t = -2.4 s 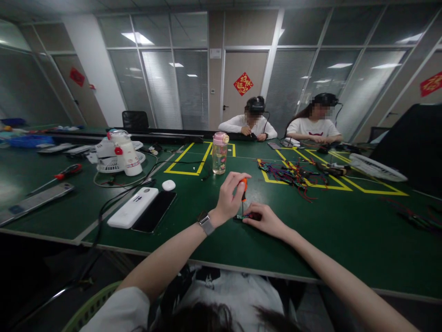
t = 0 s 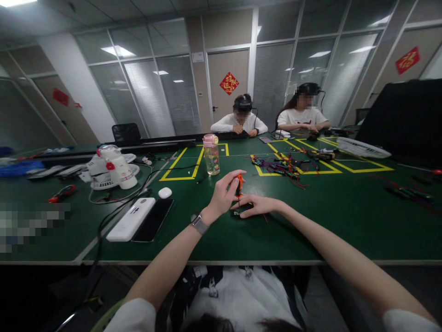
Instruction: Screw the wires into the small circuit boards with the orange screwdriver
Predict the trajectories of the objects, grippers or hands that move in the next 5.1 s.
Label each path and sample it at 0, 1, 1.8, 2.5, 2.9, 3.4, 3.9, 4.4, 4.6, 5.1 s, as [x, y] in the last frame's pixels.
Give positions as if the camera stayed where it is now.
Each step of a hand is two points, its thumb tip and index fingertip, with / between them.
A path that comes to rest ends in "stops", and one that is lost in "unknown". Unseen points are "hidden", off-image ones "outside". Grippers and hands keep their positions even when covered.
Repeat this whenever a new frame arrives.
right hand: [241, 219]/[230, 211] [283, 229]/[250, 211] [287, 243]/[242, 209] [267, 245]/[241, 208] [249, 228]/[240, 209] [247, 214]/[243, 199] [253, 209]/[254, 204] [242, 217]/[242, 214] stops

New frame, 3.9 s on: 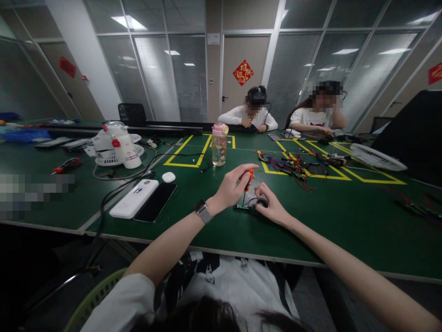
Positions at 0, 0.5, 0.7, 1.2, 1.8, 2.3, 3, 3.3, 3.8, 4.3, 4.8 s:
right hand: [258, 204]/[259, 200] [244, 210]/[244, 208] [244, 210]/[244, 208] [246, 210]/[243, 209] [246, 210]/[237, 199] [247, 208]/[247, 209] [246, 210]/[247, 209] [246, 209]/[251, 207] [246, 211]/[252, 209] [246, 210]/[248, 208] [246, 210]/[248, 209]

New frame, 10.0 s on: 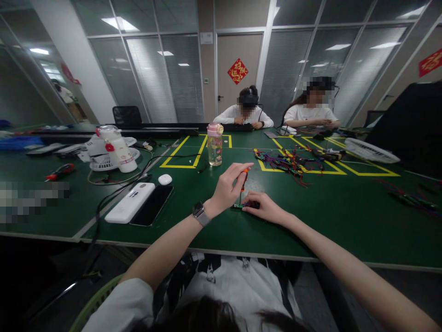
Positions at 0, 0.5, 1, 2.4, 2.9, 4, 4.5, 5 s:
left hand: [245, 174]/[254, 165] [248, 175]/[254, 166] [243, 174]/[253, 165] [243, 172]/[249, 166] [245, 172]/[245, 166] [240, 171]/[247, 163] stops

